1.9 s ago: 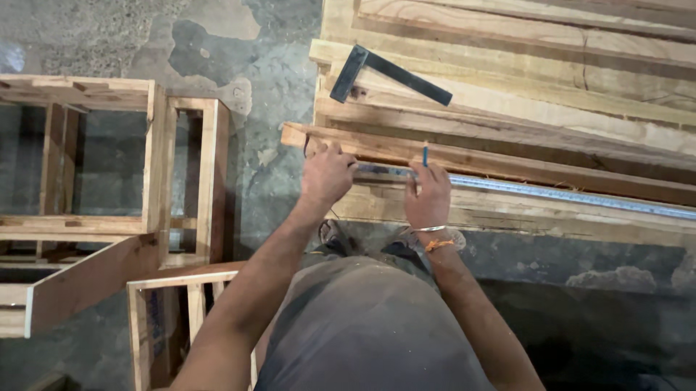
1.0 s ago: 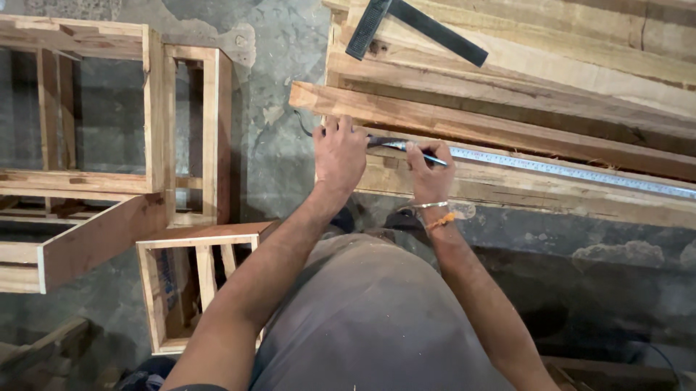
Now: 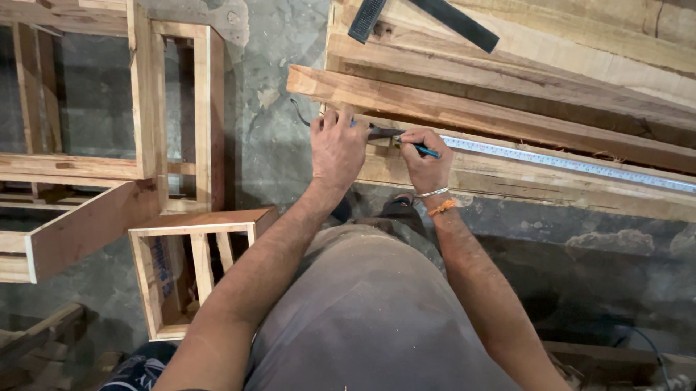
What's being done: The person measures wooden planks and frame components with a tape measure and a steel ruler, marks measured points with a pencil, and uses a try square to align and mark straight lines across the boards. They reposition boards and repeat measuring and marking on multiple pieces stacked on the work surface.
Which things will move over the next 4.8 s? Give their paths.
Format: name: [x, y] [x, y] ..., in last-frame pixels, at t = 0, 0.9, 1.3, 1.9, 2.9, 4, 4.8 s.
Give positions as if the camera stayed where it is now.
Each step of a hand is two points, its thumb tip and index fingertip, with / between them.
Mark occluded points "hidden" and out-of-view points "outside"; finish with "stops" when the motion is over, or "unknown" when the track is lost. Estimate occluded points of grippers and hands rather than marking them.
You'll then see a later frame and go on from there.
blue tape measure: [356, 127] [355, 127] [353, 128] [353, 127] [426, 131] [425, 130] [364, 102]
blue pencil: [421, 149] [422, 148] [422, 147] [422, 146] [479, 156] [495, 161] [440, 139]
left hand: [368, 135]/[361, 128] [367, 133]/[360, 126] [367, 132]/[361, 127] [366, 132]/[359, 128] [430, 131]/[426, 124] [423, 129]/[419, 125] [382, 96]/[351, 68]
right hand: [405, 141]/[406, 141] [406, 140]/[406, 140] [406, 140]/[406, 140] [406, 138]/[407, 137] [469, 141]/[455, 148] [480, 148]/[480, 135] [427, 126]/[419, 124]

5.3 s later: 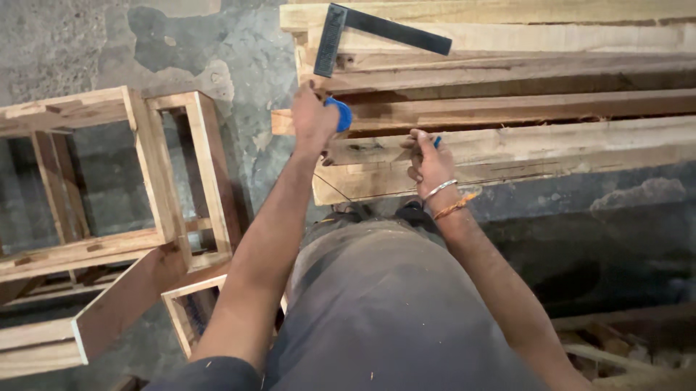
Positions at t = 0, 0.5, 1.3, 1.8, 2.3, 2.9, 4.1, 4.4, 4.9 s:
blue pencil: [436, 142] [437, 143] [399, 174] [388, 185] [387, 192] [422, 194] [383, 171] [380, 166] [393, 158]
black metal try square: [376, 25] [375, 25] [372, 143] [366, 150] [362, 161] [370, 159] stops
left hand: [330, 94]/[311, 71] [345, 52]/[314, 25] [345, 135]/[346, 108] [334, 129]/[356, 105] [350, 146]/[358, 128] [356, 146]/[365, 131] stops
right hand: [423, 134]/[413, 134] [424, 135]/[411, 136] [382, 174]/[376, 177] [370, 179]/[362, 185] [369, 188]/[364, 189] [420, 175]/[397, 179] [384, 181]/[387, 168] [380, 176]/[382, 164] [392, 169]/[394, 152]

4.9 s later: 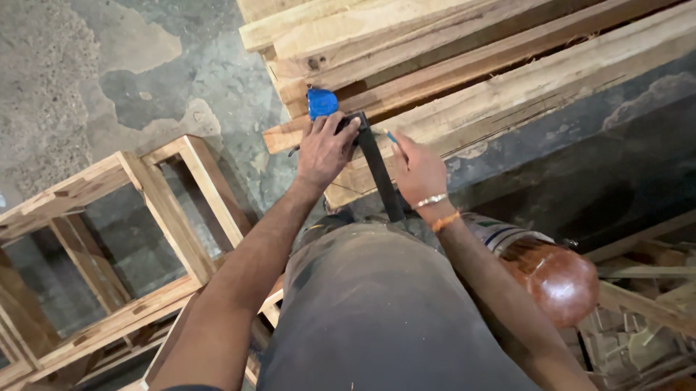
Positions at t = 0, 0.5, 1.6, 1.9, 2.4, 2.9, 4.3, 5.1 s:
blue pencil: [393, 139] [390, 158] [394, 144] [380, 138] [399, 153] [418, 113] [398, 98] [404, 93]
black metal try square: [371, 150] [368, 151] [366, 152] [364, 150] [357, 134] [333, 13] outside outside
left hand: [355, 138]/[358, 120] [353, 142]/[358, 123] [356, 139]/[359, 121] [354, 141]/[357, 121] [340, 129]/[340, 107] [304, 35]/[283, 12] [365, 148]/[352, 122] [360, 164]/[355, 130]
right hand: [395, 150]/[392, 133] [398, 169]/[387, 157] [399, 154]/[393, 141] [389, 153]/[381, 139] [404, 166]/[395, 156] [414, 131]/[410, 117] [417, 135]/[406, 113] [417, 138]/[404, 105]

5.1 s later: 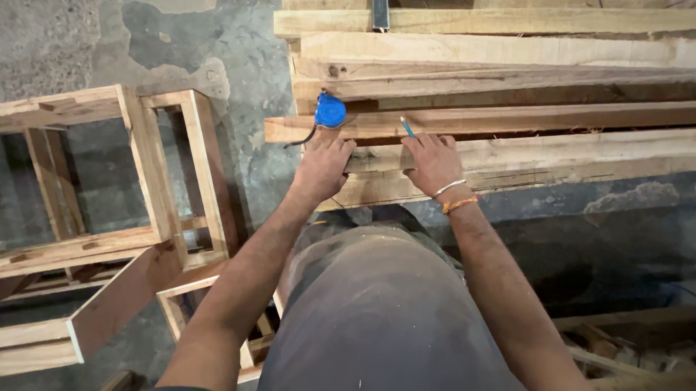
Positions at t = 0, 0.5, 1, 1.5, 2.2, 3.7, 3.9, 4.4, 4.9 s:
blue tape measure: [329, 111] [334, 111] [245, 112] [260, 136] [270, 140] [389, 131] [396, 140] [397, 141] [394, 145]
blue pencil: [408, 128] [404, 127] [410, 125] [427, 110] hidden hidden hidden [557, 178] [559, 170]
long reddish wooden plank: [489, 119] [489, 119] [489, 119] [493, 120] [531, 119] [553, 136] [536, 144] [543, 154] [545, 154]
left hand: [345, 180]/[350, 148] [348, 121]/[328, 94] [267, 108]/[236, 101] [268, 115]/[266, 109] [299, 152]/[287, 122] [400, 155]/[399, 133] [405, 159]/[404, 142] [409, 169]/[407, 148] [399, 177]/[400, 151]
right hand: [407, 173]/[403, 140] [395, 174]/[402, 141] [399, 148]/[403, 139] [408, 136]/[417, 125] [500, 108]/[494, 112] [513, 132]/[506, 132] [516, 136]/[511, 133] [517, 149]/[546, 161] [507, 126]/[565, 159]

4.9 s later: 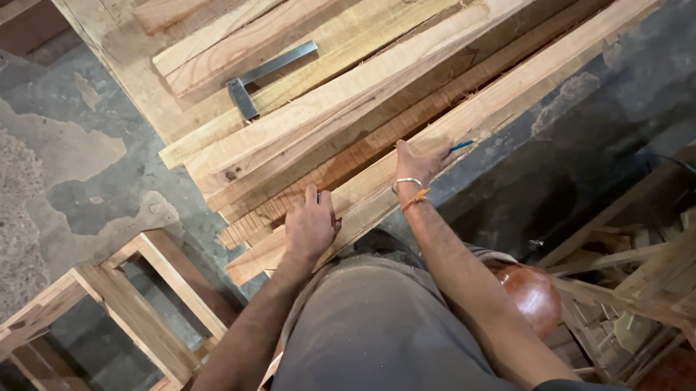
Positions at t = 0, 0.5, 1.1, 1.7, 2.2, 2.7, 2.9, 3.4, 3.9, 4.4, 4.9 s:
blue tape measure: [319, 200] [308, 203] [255, 236] [263, 236] [338, 203] [310, 227] [309, 230] [303, 237] [284, 243] [288, 240] [303, 238]
blue pencil: [460, 146] [363, 140] [390, 111] [421, 115] [375, 158] [412, 143] [405, 148] [395, 155] [422, 132] [442, 126] [404, 166]
left hand: [339, 224]/[325, 203] [329, 205]/[308, 173] [271, 234]/[262, 214] [274, 231]/[270, 226] [347, 197]/[340, 196] [321, 223]/[315, 221] [321, 227]/[315, 225] [313, 233]/[307, 230] [298, 237]/[291, 234] [302, 235]/[296, 232] [316, 233]/[312, 232]
right hand: [398, 134]/[460, 133] [355, 164]/[360, 150] [375, 142]/[377, 136] [411, 136]/[409, 129] [387, 160]/[381, 170] [419, 147]/[410, 149] [411, 154]/[403, 160] [408, 159]/[399, 164] [427, 138]/[418, 142] [443, 130]/[433, 135] [403, 175]/[399, 184]

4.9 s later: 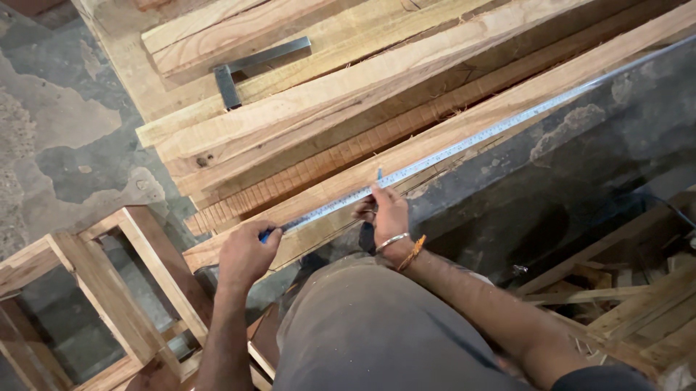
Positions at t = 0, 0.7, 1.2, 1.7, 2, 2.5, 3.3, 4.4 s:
blue pencil: [380, 175] [448, 143] [453, 139] [454, 137] [439, 142] [454, 132] [453, 128] [489, 129]
right hand: [378, 184]/[373, 192] [447, 143]/[437, 145] [451, 140]/[441, 141] [457, 137]/[445, 137] [443, 142]/[433, 142] [461, 134]/[448, 135] [460, 133]/[447, 132] [489, 130]/[480, 127]

